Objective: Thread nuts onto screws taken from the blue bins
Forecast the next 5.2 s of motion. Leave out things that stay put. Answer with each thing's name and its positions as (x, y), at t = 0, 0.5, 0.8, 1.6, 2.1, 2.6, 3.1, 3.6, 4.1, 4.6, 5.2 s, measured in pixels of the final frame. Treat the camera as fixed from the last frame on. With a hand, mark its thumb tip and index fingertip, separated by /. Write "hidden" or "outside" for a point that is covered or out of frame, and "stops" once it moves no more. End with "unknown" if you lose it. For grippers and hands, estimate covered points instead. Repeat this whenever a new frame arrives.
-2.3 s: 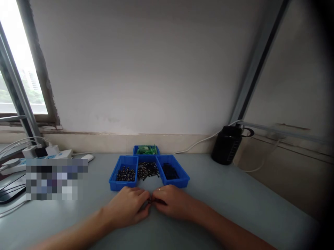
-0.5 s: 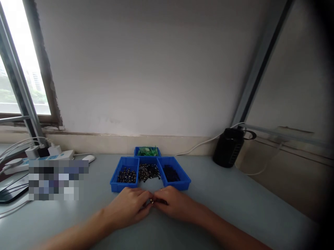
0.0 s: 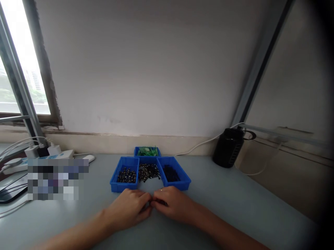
black screw with metal nut: (151, 202) (150, 200) (144, 183) hidden hidden hidden hidden hidden hidden hidden hidden
black screw: hidden hidden hidden hidden hidden hidden (144, 186) (151, 202) (152, 200) (150, 202) (151, 199)
left hand: (148, 207)/(146, 208) (150, 204)/(146, 204) (143, 186)/(141, 187) (144, 211)/(142, 212) (145, 211)/(144, 212) (144, 210)/(143, 212) (144, 210)/(142, 213) (147, 205)/(145, 205) (149, 207)/(147, 210) (146, 204)/(144, 208) (147, 201)/(144, 203)
right hand: (153, 203)/(158, 208) (154, 201)/(156, 209) (153, 207)/(146, 203) (146, 199)/(141, 182) (148, 197)/(143, 185) (146, 196)/(140, 184) (147, 193)/(143, 193) (157, 200)/(152, 200) (158, 204)/(151, 202) (157, 202)/(154, 206) (156, 202)/(153, 202)

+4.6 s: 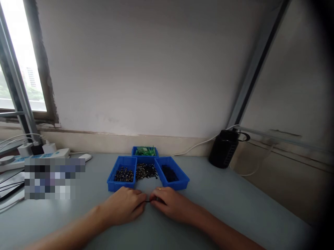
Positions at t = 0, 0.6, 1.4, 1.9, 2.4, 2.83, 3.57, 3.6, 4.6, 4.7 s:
left hand: (144, 204)/(141, 207) (144, 201)/(141, 203) (144, 206)/(145, 207) (147, 206)/(145, 208) (144, 203)/(141, 205) (149, 211)/(149, 210) (146, 208)/(143, 210) (146, 209)/(143, 211) (146, 208)/(148, 208) (143, 207)/(145, 207)
right hand: (154, 201)/(151, 206) (153, 202)/(150, 201) (153, 207)/(151, 208) (152, 205)/(153, 210) (155, 204)/(153, 206) (155, 208)/(155, 211) (153, 208)/(152, 210) (153, 209)/(151, 211) (154, 207)/(155, 211) (154, 206)/(154, 210)

